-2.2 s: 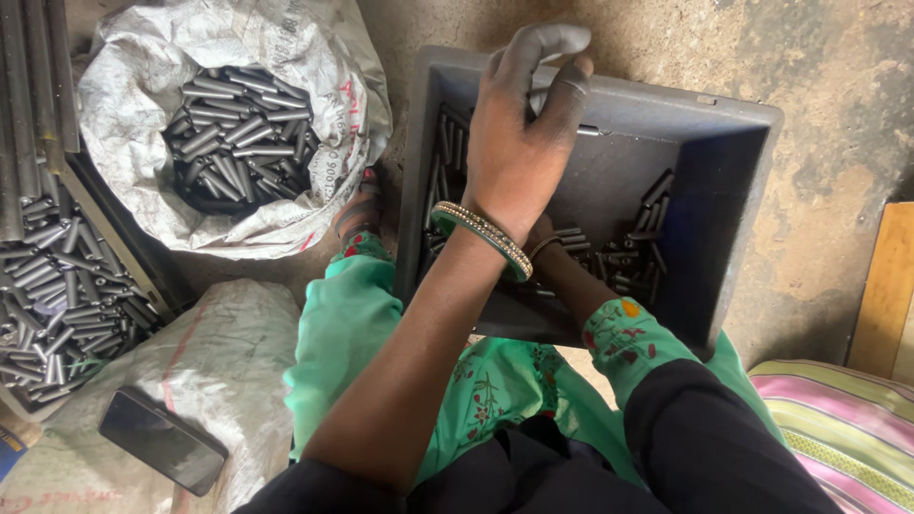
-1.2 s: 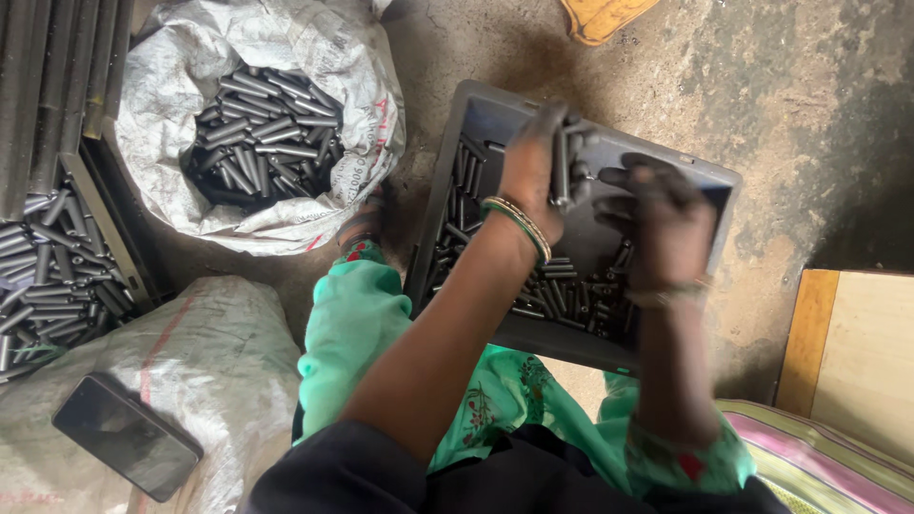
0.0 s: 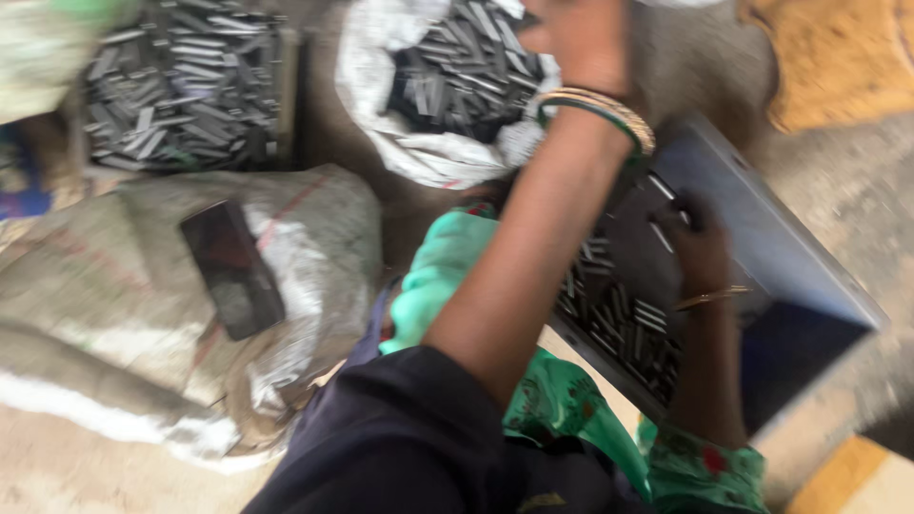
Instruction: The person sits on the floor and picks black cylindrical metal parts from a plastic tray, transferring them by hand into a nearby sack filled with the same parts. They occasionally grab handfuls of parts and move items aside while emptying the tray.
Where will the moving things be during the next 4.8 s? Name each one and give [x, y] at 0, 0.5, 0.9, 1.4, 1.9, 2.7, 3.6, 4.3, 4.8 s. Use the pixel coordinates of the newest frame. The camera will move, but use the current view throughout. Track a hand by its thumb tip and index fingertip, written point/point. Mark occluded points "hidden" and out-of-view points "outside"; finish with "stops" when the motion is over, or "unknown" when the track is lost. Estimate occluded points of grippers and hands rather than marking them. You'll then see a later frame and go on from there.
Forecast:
handful of black metal cylinders: [676, 96] [684, 91] [693, 99] [694, 105] hidden hidden hidden hidden hidden
left hand: outside [671, 25]/[666, 21] [687, 37]/[688, 32] [688, 34]/[688, 35] [771, 58]/[767, 51] [748, 61]/[729, 32] [776, 209]/[769, 191] outside outside
right hand: [658, 210]/[672, 189] [509, 277]/[512, 253] [555, 295]/[563, 268] [521, 297]/[519, 280] [656, 284]/[691, 268] [602, 305]/[595, 273] [744, 301]/[705, 264] [648, 291]/[667, 302] [586, 127]/[614, 86]

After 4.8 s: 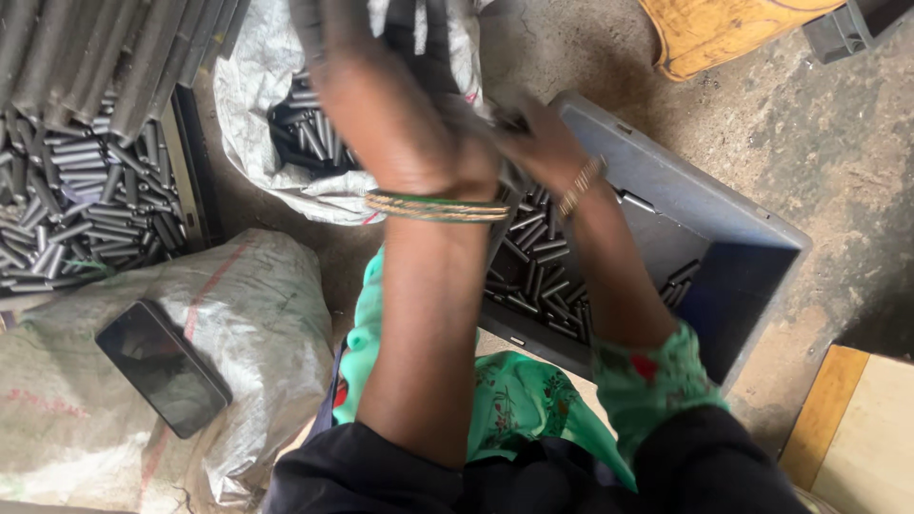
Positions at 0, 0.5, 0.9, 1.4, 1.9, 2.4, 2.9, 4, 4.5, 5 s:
handful of black metal cylinders: hidden hidden hidden hidden hidden [627, 271] [669, 264] [401, 29] [495, 63] [488, 71]
left hand: outside [312, 10]/outside [437, 0]/outside outside [508, 2]/outside [541, 25]/outside [688, 199]/[657, 172] outside outside/[476, 10] outside/[474, 4]
right hand: [481, 131]/[498, 85] [606, 292]/[624, 244] [556, 335]/[589, 284] [570, 311]/[585, 279] [567, 297]/[594, 281] [679, 258]/[650, 226] [783, 264]/[706, 193] [595, 105]/[555, 96] [517, 228]/[577, 234] [534, 241]/[553, 214]

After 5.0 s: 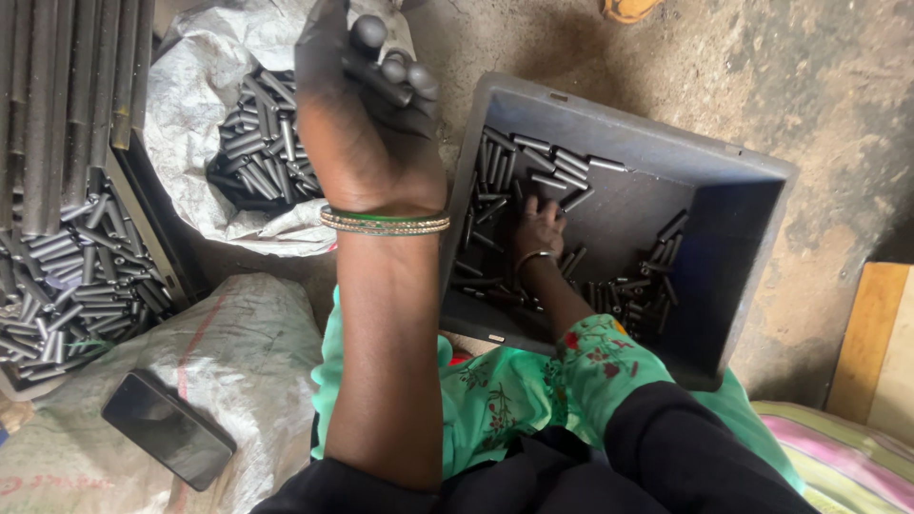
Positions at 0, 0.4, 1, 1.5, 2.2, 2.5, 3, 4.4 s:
handful of black metal cylinders: [378, 80] [469, 64] hidden hidden hidden hidden hidden hidden
handful of black metal cylinders: hidden [573, 219] hidden hidden [425, 51] [429, 46] [467, 42] hidden
left hand: [322, 7]/[342, 16] outside [519, 10]/outside outside [475, 15]/outside [474, 14]/outside [510, 10]/outside [641, 119]/[617, 91]
right hand: [521, 223]/[535, 190] [609, 200]/[575, 183] [511, 29]/[444, 24] [565, 129]/[571, 117] [462, 213]/[467, 160] [495, 264]/[486, 219] [510, 223]/[547, 170] [680, 204]/[616, 194]

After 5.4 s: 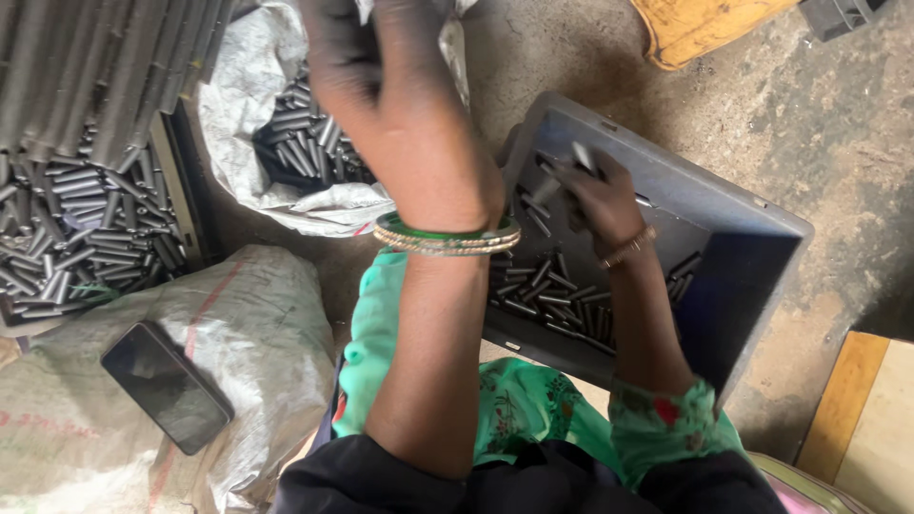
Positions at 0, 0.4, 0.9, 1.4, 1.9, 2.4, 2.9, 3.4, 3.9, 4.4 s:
handful of black metal cylinders: [568, 171] [559, 108] hidden hidden hidden hidden hidden hidden hidden hidden
handful of black metal cylinders: hidden hidden hidden hidden [607, 262] [590, 233] [572, 143] hidden hidden hidden
left hand: outside outside [418, 6]/[421, 41] [524, 20]/[523, 17] [586, 27]/[587, 25] outside outside outside [427, 10]/outside [534, 31]/[543, 24]
right hand: [558, 170]/[563, 166] [536, 121]/[550, 82] [534, 291]/[510, 264] [505, 292]/[515, 275] [676, 250]/[617, 211] [620, 190]/[591, 183] [570, 128]/[567, 110] [474, 230]/[524, 192] [457, 236]/[517, 201] [455, 241]/[478, 205]

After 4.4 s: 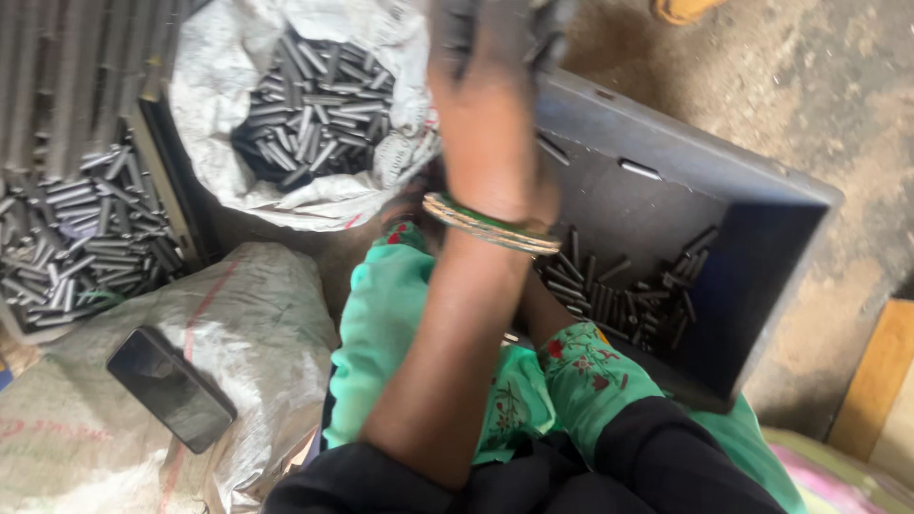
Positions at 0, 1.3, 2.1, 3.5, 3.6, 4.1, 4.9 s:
right hand: [458, 225]/[480, 185] [620, 144]/[547, 135] [524, 183]/[563, 122] [531, 203]/[535, 176] [535, 186]/[551, 173] [567, 194]/[558, 190] [620, 209]/[581, 199]

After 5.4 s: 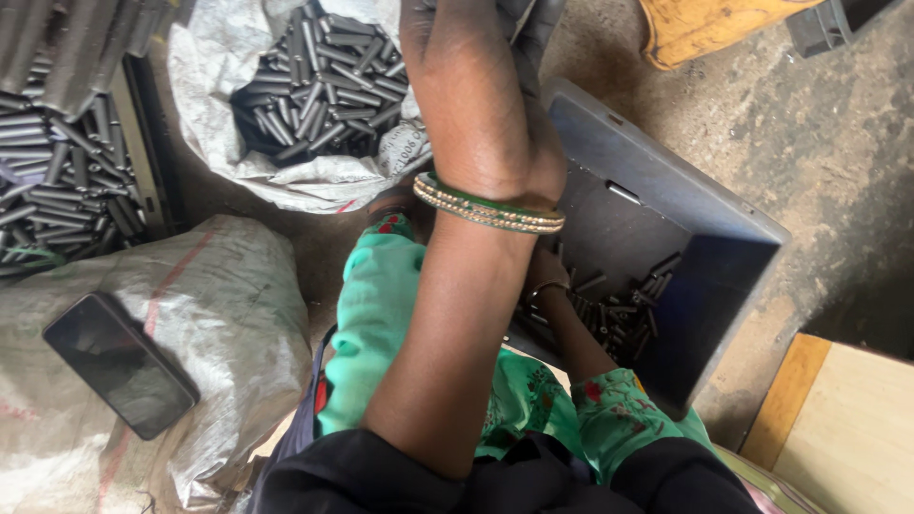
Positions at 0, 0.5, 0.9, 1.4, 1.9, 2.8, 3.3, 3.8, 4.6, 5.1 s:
white woven sack of metal parts: [311, 86] [311, 86] [311, 86] [333, 85] [364, 82] [347, 57] stops
handful of black metal cylinders: hidden hidden hidden hidden hidden hidden hidden hidden [645, 269] [648, 220]
left hand: outside outside [291, 88]/[262, 86] [262, 145]/[197, 165] [312, 135]/[280, 121] [669, 196]/[673, 147] [648, 167]/[633, 143] [663, 183]/[654, 162] [664, 221]/[630, 216] [666, 160]/[691, 190]
right hand: [517, 253]/[535, 238] [487, 91]/[511, 31] [420, 139]/[412, 153] [401, 147]/[418, 172] [447, 153]/[452, 162] [628, 306]/[649, 304] [566, 279]/[613, 300] [535, 262]/[583, 253] [711, 264]/[669, 240] [591, 269]/[593, 265]

